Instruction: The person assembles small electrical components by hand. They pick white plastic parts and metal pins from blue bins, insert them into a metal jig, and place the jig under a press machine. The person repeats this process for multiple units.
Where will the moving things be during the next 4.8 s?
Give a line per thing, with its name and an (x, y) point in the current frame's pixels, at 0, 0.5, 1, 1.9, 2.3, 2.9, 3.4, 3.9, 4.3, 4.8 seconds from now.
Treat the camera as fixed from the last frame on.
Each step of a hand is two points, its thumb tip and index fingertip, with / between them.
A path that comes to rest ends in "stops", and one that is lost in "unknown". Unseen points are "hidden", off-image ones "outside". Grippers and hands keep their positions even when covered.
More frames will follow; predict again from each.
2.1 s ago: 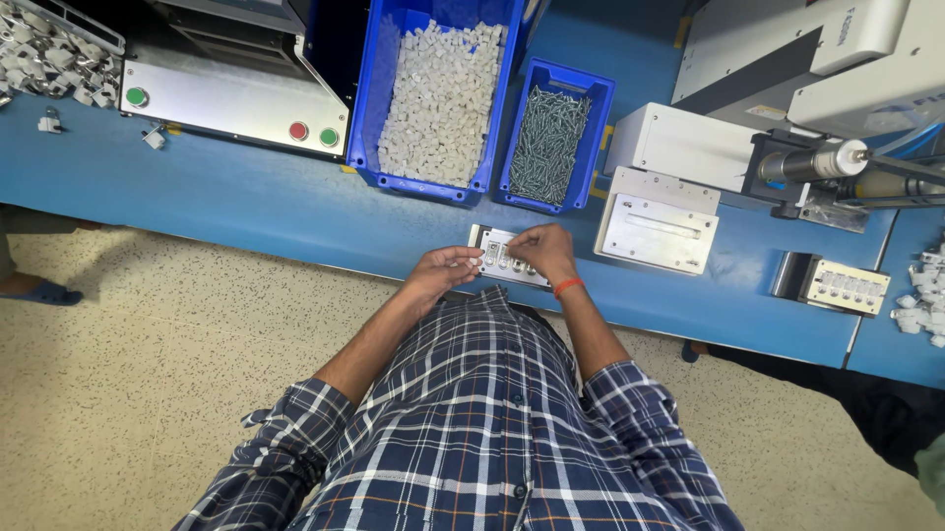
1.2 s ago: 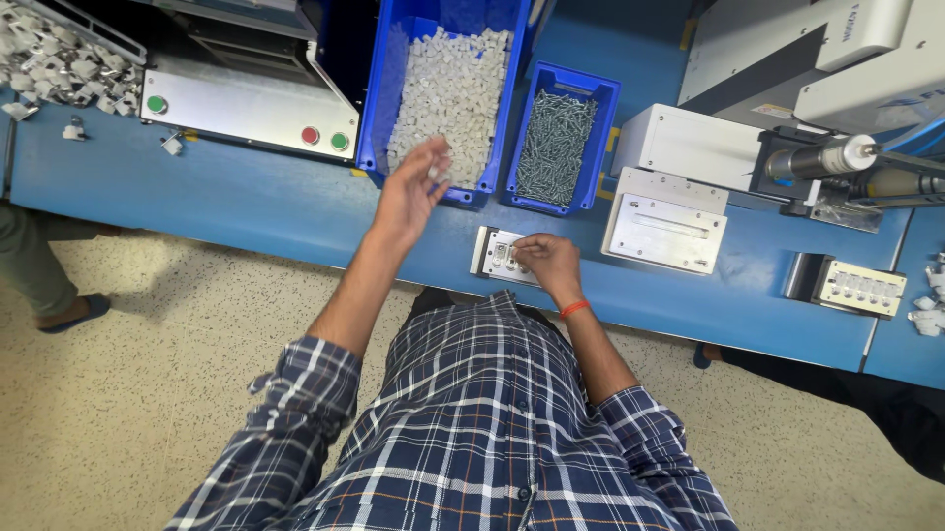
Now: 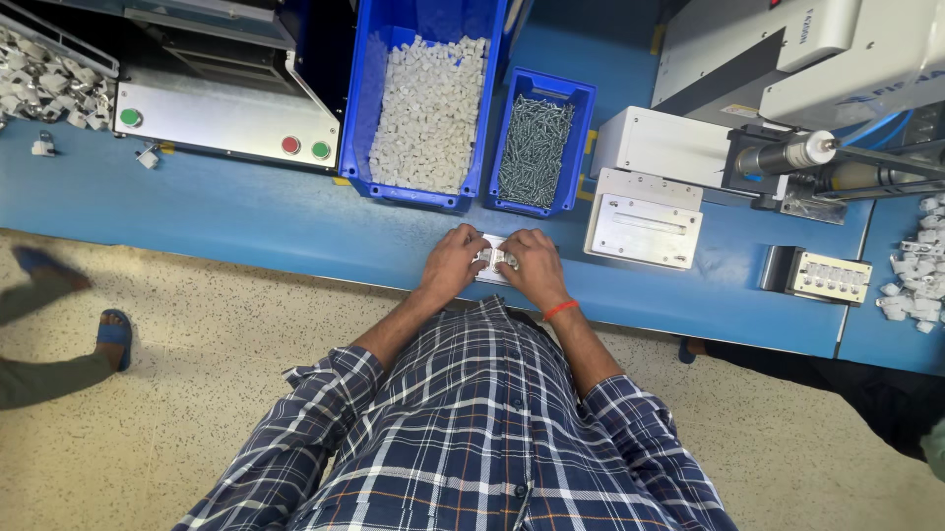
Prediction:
metal jig plate with five slots: (496, 260) (496, 260) (496, 260) (496, 260) (496, 260) (493, 258) (495, 255) (547, 277) (717, 322) (795, 311)
handful of assembled white components: (498, 258) (525, 263) (570, 277) (400, 245) (353, 234) hidden hidden hidden hidden hidden
left hand: (484, 266)/(488, 245) (489, 231)/(490, 236) (515, 267)/(520, 249) (420, 216)/(450, 210) (355, 217)/(366, 207) outside (235, 370)/(308, 352) unknown
right hand: (500, 267)/(502, 252) (527, 274)/(537, 252) (576, 267)/(570, 253) (412, 257)/(402, 237) (397, 255)/(384, 229) (472, 269)/(472, 254) (477, 289)/(475, 234) (535, 298)/(541, 250) (710, 328)/(708, 298) (787, 316)/(800, 297)

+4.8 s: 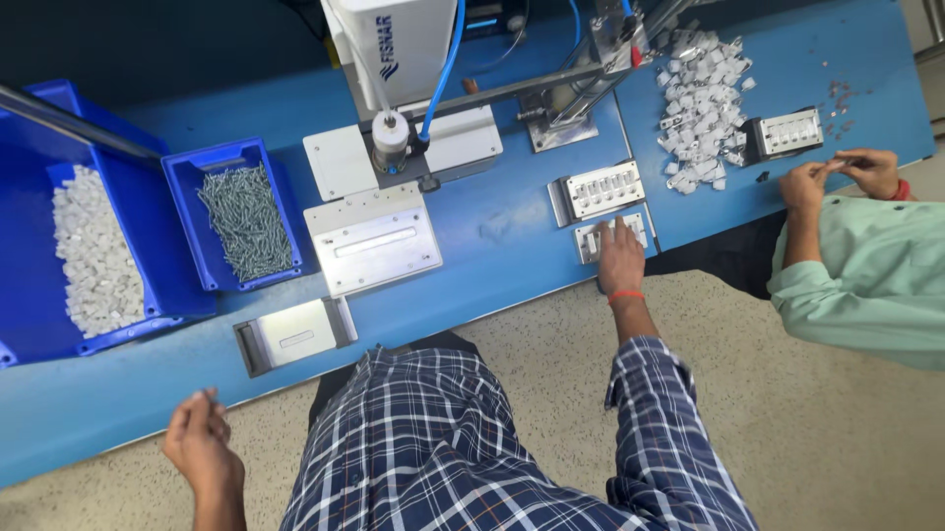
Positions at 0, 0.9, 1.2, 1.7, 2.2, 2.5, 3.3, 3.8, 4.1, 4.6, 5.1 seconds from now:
metal jig plate with five slots: (604, 189) (541, 213) (381, 246) (369, 247) (360, 255) stops
left hand: (198, 393)/(207, 396) (238, 362)/(257, 378) (237, 349)/(255, 369) (219, 364)/(237, 384) (232, 360)/(248, 381) (236, 376)/(252, 393) (259, 357)/(274, 367) (273, 239)/(261, 211) (272, 233)/(270, 212) (260, 215)/(261, 201) (255, 215)/(256, 205)
right hand: (605, 246)/(605, 224) (555, 222)/(555, 231) (406, 258)/(406, 250) (397, 256)/(400, 257) (483, 237)/(498, 229) (449, 113)/(449, 95) (466, 185)/(469, 173) (421, 322)/(447, 268) stops

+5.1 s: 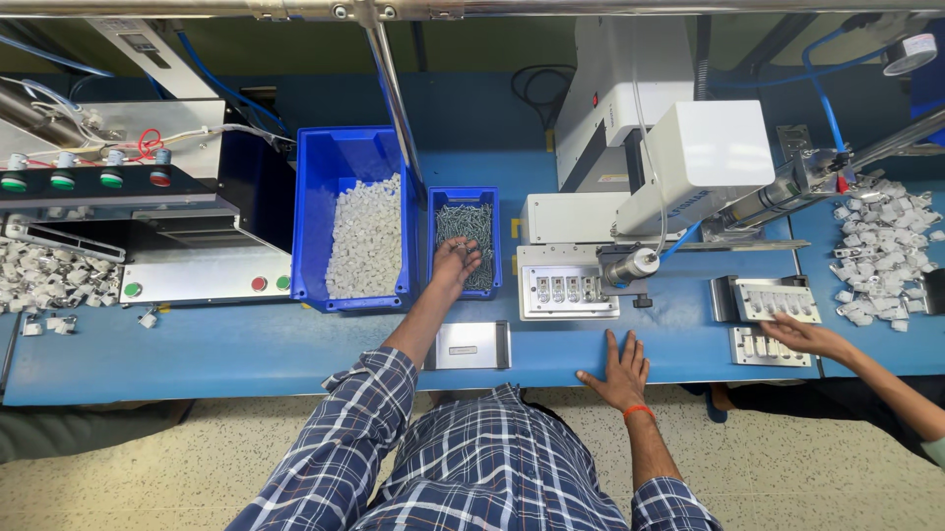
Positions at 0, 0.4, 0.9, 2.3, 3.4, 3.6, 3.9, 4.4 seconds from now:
bunch of thin metal pins: (464, 254) (468, 253) (466, 256) (474, 272) (489, 335) (492, 335) (501, 343) (523, 345)
left hand: (465, 244)/(466, 236) (474, 241)/(476, 236) (475, 243)/(479, 240) (464, 254)/(481, 255) (485, 322)/(495, 325) (488, 325)/(496, 324) (494, 331)/(503, 327) (529, 337)/(536, 333)
right hand: (573, 374)/(608, 328) (574, 374)/(609, 328) (574, 374)/(609, 327) (575, 375)/(610, 330) (494, 347)/(499, 339) (498, 347)/(502, 338) (507, 350)/(510, 342) (691, 294)/(693, 284)

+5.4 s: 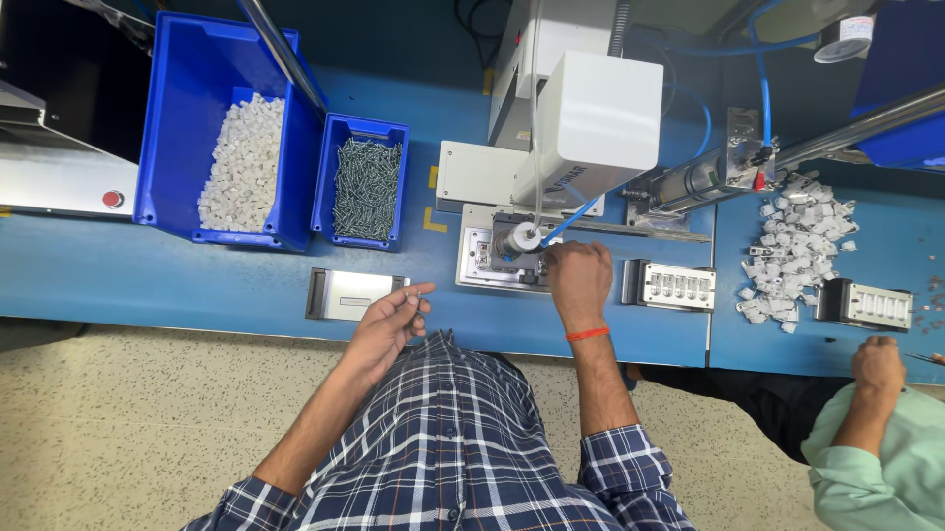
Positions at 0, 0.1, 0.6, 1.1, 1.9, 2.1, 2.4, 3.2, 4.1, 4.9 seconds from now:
bunch of thin metal pins: (406, 310) (403, 309) (396, 302) (392, 303) (412, 311) (426, 308) (429, 309) (402, 300) (420, 293) (403, 293)
left hand: (415, 298)/(433, 289) (412, 296)/(430, 286) (403, 290)/(422, 283) (398, 291)/(418, 284) (415, 301)/(430, 283) (427, 307)/(443, 287) (434, 315)/(448, 293) (404, 298)/(410, 295) (415, 300)/(423, 294) (406, 302)/(413, 279)
right hand: (552, 255)/(548, 255) (550, 257)/(548, 256) (558, 255)/(563, 250) (569, 259)/(573, 251) (501, 287)/(504, 279) (439, 310)/(439, 292) (435, 313)/(433, 303) (495, 261)/(496, 253) (443, 291)/(439, 286) (467, 255)/(469, 248)

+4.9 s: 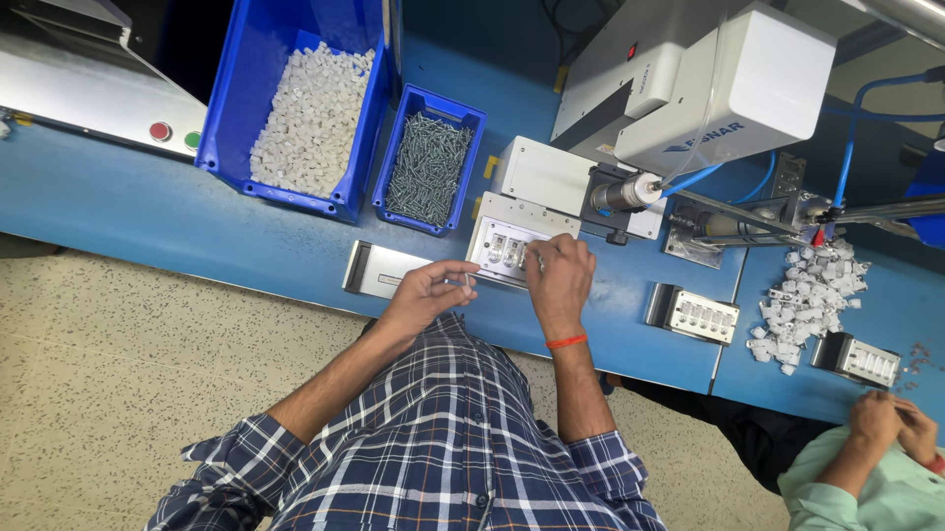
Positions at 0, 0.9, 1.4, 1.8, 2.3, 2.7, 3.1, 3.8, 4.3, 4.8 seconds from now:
metal jig plate with five slots: (521, 252) (521, 252) (521, 252) (521, 252) (521, 252) (521, 252) (521, 252) (522, 251) (524, 253) (472, 267)
left hand: (467, 291)/(475, 269) (475, 297)/(475, 277) (456, 269)/(460, 251) (456, 276)/(459, 260) (454, 277)/(454, 251) (472, 288)/(476, 264) (461, 273)/(467, 255) (451, 272)/(459, 258) (453, 284)/(459, 270) (339, 291)/(339, 275)
right hand: (530, 255)/(533, 249) (480, 296)/(481, 280) (515, 269)/(519, 259) (520, 251)/(524, 243) (517, 251)/(521, 242) (483, 289)/(485, 276) (512, 256)/(516, 246) (498, 265)/(530, 226) (512, 282)/(532, 215) (466, 299)/(476, 230)

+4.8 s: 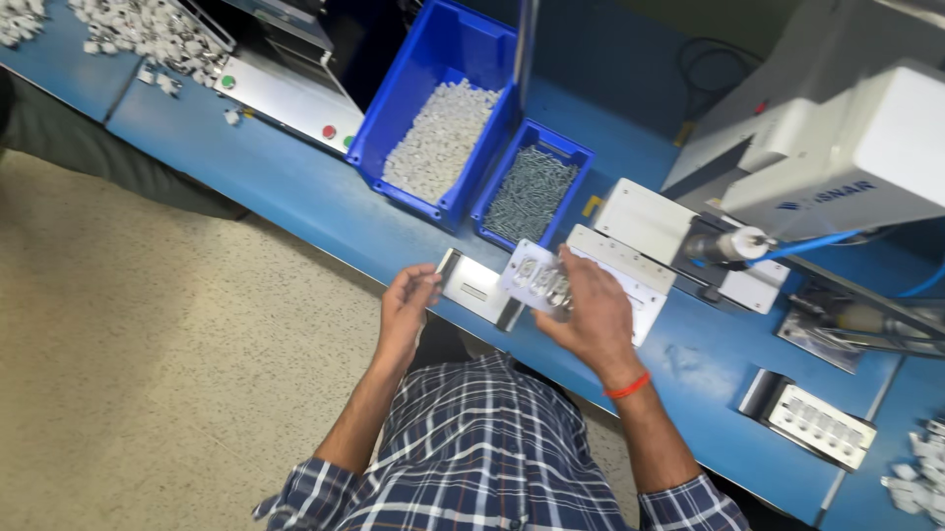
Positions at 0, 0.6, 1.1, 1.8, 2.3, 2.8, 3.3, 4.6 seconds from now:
metal jig plate with five slots: (554, 285) (473, 279) (467, 268) stops
handful of white plastic parts: hidden hidden (446, 180) (437, 243) (456, 289) (446, 288) (453, 286) (459, 295)
left hand: (431, 278)/(435, 266) (450, 186)/(456, 153) (457, 184)/(455, 175) (445, 220)/(440, 241) (469, 271)/(463, 297) (453, 278)/(459, 282) (452, 277)/(462, 281) (461, 284)/(474, 292)
right hand: (541, 314)/(565, 250) (464, 301)/(476, 257) (456, 291)/(470, 265) (470, 278)/(476, 261) (486, 292)/(486, 282) (517, 300)/(519, 292) (515, 295)/(516, 292) (499, 289)/(503, 282)

